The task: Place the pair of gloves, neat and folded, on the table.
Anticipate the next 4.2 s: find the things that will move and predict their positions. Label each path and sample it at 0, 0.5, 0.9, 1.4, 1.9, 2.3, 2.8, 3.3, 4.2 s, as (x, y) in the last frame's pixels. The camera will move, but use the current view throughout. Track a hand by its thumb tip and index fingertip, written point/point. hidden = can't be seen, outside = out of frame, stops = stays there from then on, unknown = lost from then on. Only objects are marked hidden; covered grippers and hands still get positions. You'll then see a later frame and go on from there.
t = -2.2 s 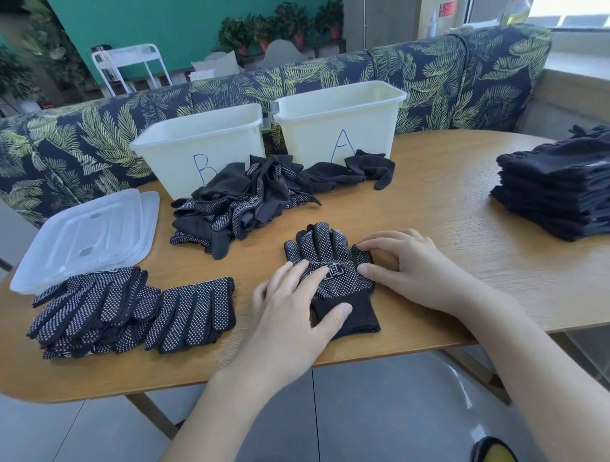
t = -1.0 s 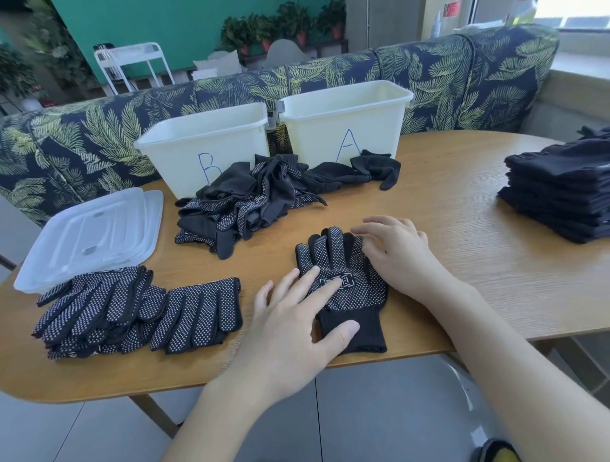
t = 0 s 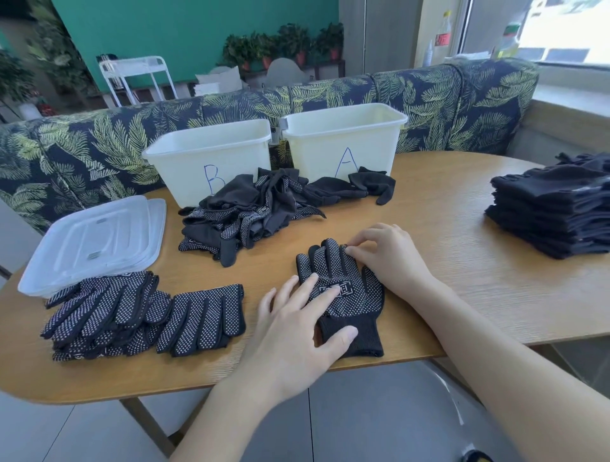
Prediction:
left hand: (353, 323)/(339, 277) (344, 296)/(329, 261) (328, 259)/(330, 247) (334, 260)/(322, 245) (343, 266)/(317, 249) (345, 264)/(318, 252) (342, 265)/(319, 252) (340, 260)/(325, 252) (334, 289)/(332, 271)
right hand: (345, 247)/(348, 249) (331, 244)/(334, 236) (330, 253)/(333, 241) (334, 250)/(337, 251) (334, 248)/(336, 249) (336, 244)/(337, 244) (331, 249)/(333, 244) (330, 251)/(328, 254) (342, 291)/(336, 283)

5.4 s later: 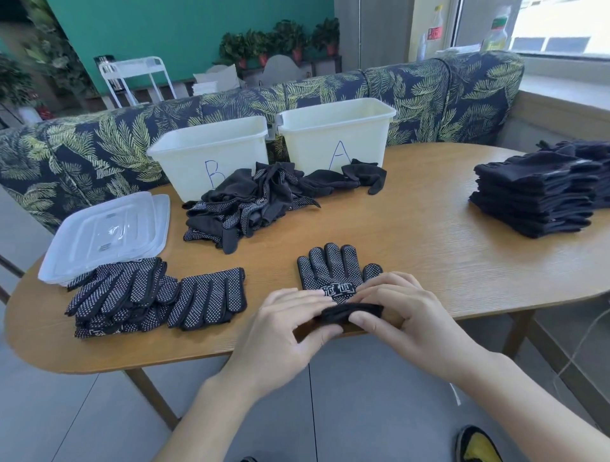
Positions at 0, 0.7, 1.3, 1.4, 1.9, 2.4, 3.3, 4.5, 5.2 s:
pair of black gloves with white dots: (339, 289) (341, 271) (342, 274) (343, 274) (338, 278) (345, 268) (304, 280) (224, 287) (240, 280)
left hand: (339, 324)/(336, 301) (327, 264)/(315, 239) (324, 262)/(321, 251) (321, 263)/(324, 253) (342, 296)/(335, 270) (335, 259)/(334, 256) (275, 292)/(278, 272) (178, 287)/(175, 272) (210, 284)/(210, 263)
right hand: (355, 314)/(353, 308) (351, 250)/(359, 256) (344, 250)/(354, 244) (345, 248)/(352, 240) (345, 289)/(341, 279) (353, 249)/(352, 256) (317, 259)/(310, 230) (211, 292)/(213, 262) (235, 286)/(233, 279)

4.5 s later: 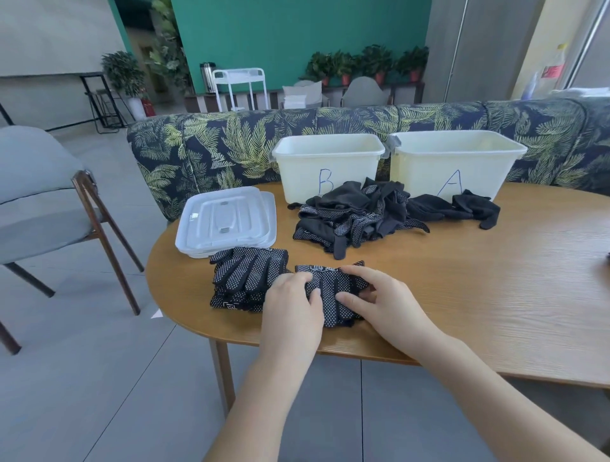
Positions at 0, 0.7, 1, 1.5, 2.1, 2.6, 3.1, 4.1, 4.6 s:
pair of black gloves with white dots: (330, 291) (345, 287) (347, 290) (303, 297) stops
plain black glove: (478, 206) (478, 206) (478, 206) (478, 206) (478, 206) (476, 202) (480, 204) (488, 260) (471, 265)
left hand: (313, 282)/(306, 267) (343, 286)/(337, 266) (342, 290)/(338, 267) (371, 265)/(363, 251) (465, 270)/(455, 253) (467, 268)/(457, 255) (469, 267)/(458, 252) (467, 273)/(449, 251) (467, 271)/(453, 249)
right hand: (338, 293)/(339, 266) (358, 293)/(356, 286) (358, 296)/(354, 285) (404, 289)/(407, 273) (480, 251)/(484, 242) (455, 228)/(459, 208) (479, 222)/(494, 205) (516, 288)/(518, 300) (485, 277)/(484, 270)

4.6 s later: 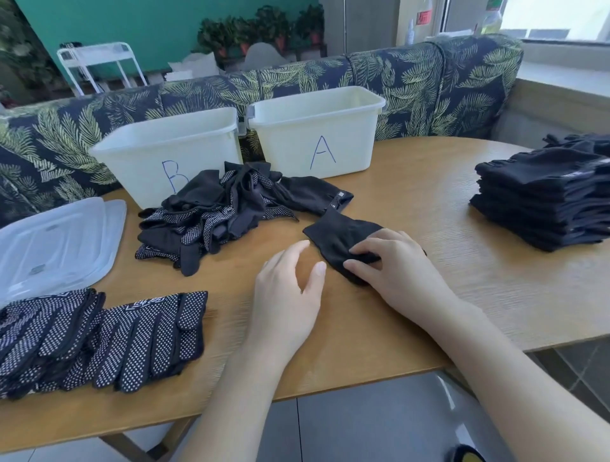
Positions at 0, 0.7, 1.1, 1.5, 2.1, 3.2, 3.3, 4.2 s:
plain black glove: (347, 242) (346, 272) (346, 281) (347, 272) (329, 282) (317, 264) (323, 265) (342, 302)
left hand: (319, 261)/(307, 236) (319, 272)/(326, 254) (332, 282)/(333, 265) (325, 288)/(326, 269) (320, 259)/(331, 249) (320, 266)/(309, 225) (324, 267)/(310, 226) (331, 278)/(320, 242)
right hand: (347, 260)/(349, 250) (377, 273)/(367, 266) (366, 281)/(362, 269) (340, 316)/(340, 303) (343, 299)/(337, 291) (338, 266)/(334, 242) (344, 262)/(339, 236) (338, 273)/(335, 232)

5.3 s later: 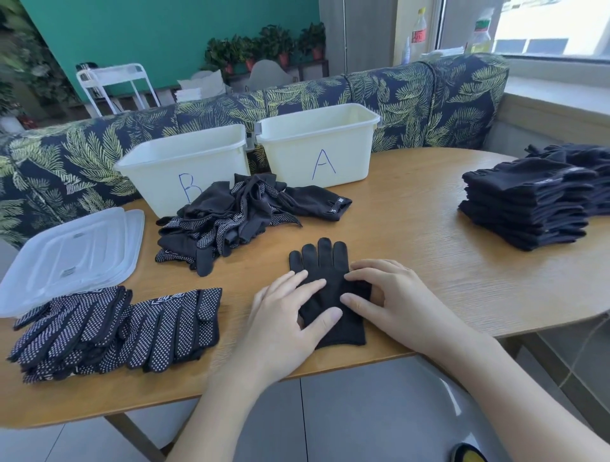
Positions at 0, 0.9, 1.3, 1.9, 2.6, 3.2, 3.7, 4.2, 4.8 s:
plain black glove: (333, 291) (328, 303) stops
black glove with white dots: hidden hidden hidden (285, 200) (292, 170) (314, 247) (310, 259) (314, 251) (324, 252)
left hand: (338, 307)/(327, 274) (320, 213)/(296, 203) (316, 220)/(300, 213) (305, 199)/(288, 181) (298, 173)/(298, 130) (302, 246)/(291, 203) (311, 258)/(288, 210) (305, 239)/(273, 192) (310, 246)/(283, 202)
right hand: (344, 296)/(343, 277) (363, 258)/(365, 243) (362, 261)/(363, 245) (356, 259)/(358, 244) (356, 224)/(357, 205) (338, 256)/(343, 236) (311, 295)/(319, 254) (341, 247)/(339, 235) (339, 259)/(337, 229)

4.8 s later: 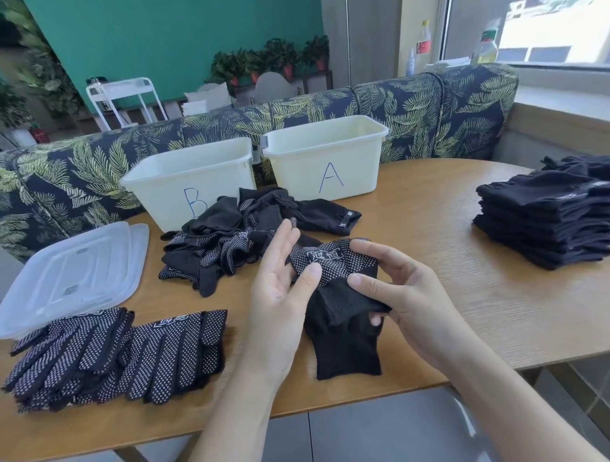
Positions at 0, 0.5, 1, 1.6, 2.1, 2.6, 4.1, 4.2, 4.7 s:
black glove with white dots: (335, 273) (350, 268) (346, 272) (341, 306) (345, 314) (342, 316) (342, 323) stops
left hand: (321, 266)/(292, 220) (330, 268)/(324, 242) (340, 274)/(327, 244) (335, 314)/(317, 270) (344, 326)/(324, 280) (340, 334)/(324, 287) (310, 296)/(314, 271) (311, 298)/(314, 273) (311, 294)/(308, 276)
right hand: (352, 282)/(349, 248) (359, 265)/(362, 229) (354, 274)/(359, 239) (353, 322)/(357, 280) (356, 336)/(359, 288) (359, 333)/(363, 290) (346, 374)/(344, 328) stops

